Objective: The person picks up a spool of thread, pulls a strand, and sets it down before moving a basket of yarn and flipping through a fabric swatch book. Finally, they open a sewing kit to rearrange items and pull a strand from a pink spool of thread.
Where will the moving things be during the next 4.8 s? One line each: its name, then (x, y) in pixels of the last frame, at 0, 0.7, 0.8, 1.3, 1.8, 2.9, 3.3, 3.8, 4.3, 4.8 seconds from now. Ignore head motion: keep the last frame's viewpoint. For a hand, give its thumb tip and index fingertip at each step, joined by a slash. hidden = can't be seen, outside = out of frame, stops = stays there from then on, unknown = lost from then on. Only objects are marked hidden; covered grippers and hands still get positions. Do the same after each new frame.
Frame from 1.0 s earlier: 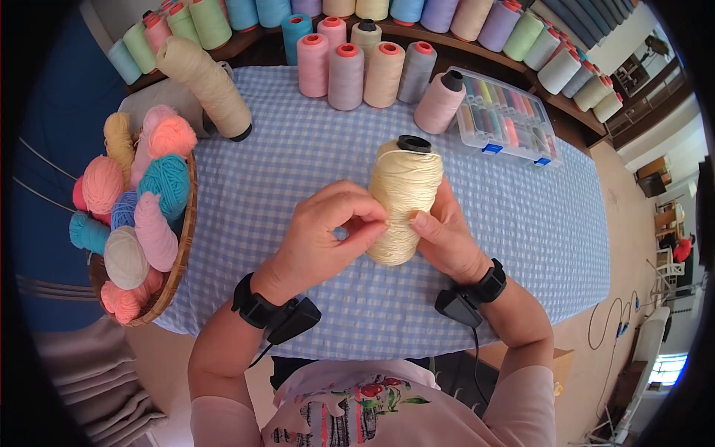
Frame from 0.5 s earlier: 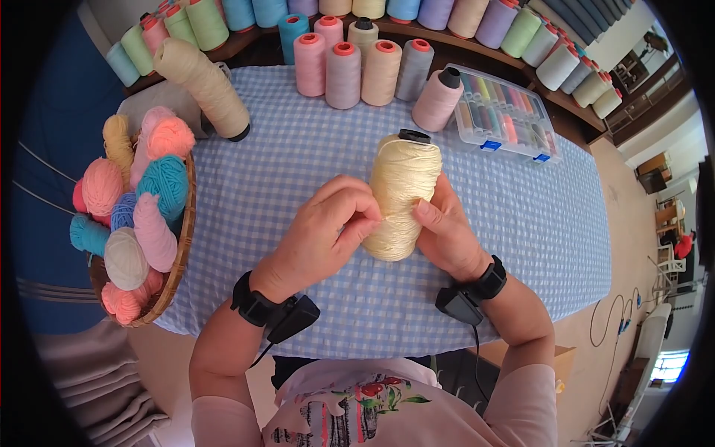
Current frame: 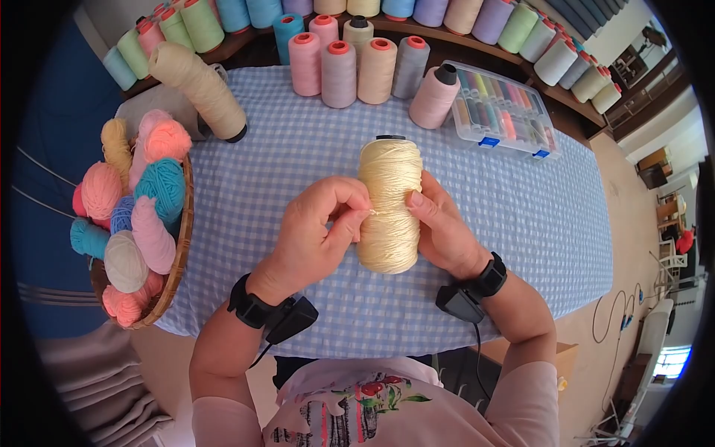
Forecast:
pale yellow thread spool: (390, 205) (390, 208) (389, 209) (386, 215) (388, 214) (387, 214) (384, 216) (381, 218) (391, 211) (394, 208)
left hand: (363, 212)/(362, 209) (366, 217)/(370, 205) (367, 218)/(370, 206) (363, 217)/(359, 214) (361, 211)/(361, 208) (364, 213)/(359, 206) (352, 198)/(354, 200) (339, 194)/(344, 180) (370, 221)/(369, 215) (367, 224)/(367, 216)

